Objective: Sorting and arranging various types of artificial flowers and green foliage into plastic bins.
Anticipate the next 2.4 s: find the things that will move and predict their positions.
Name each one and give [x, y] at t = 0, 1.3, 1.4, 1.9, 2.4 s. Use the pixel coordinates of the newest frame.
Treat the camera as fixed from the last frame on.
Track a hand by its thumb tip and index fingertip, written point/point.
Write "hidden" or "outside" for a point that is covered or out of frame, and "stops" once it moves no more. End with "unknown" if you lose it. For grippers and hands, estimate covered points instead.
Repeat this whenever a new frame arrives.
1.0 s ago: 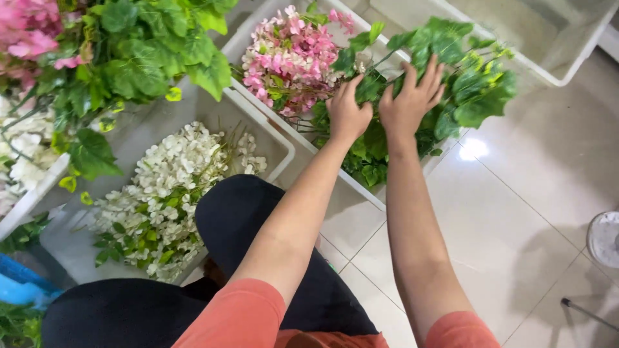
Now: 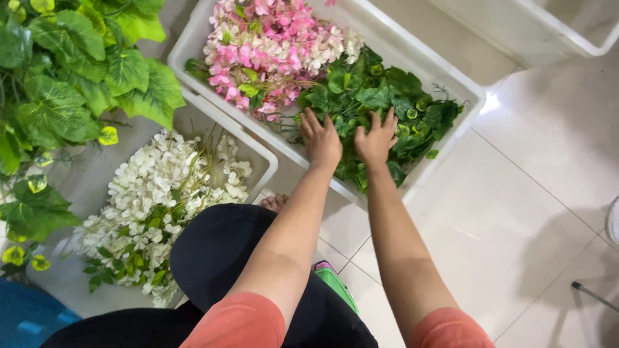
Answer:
bunch of green ivy leaves: [382, 108] [376, 111] [375, 122] stops
left hand: [330, 141]/[323, 117] [323, 133]/[316, 119] [318, 134]/[308, 115] [168, 135]/[135, 111] outside
right hand: [360, 129]/[370, 115] [336, 131]/[356, 114] [327, 132]/[350, 114] [180, 125]/[191, 98] [3, 204]/outside

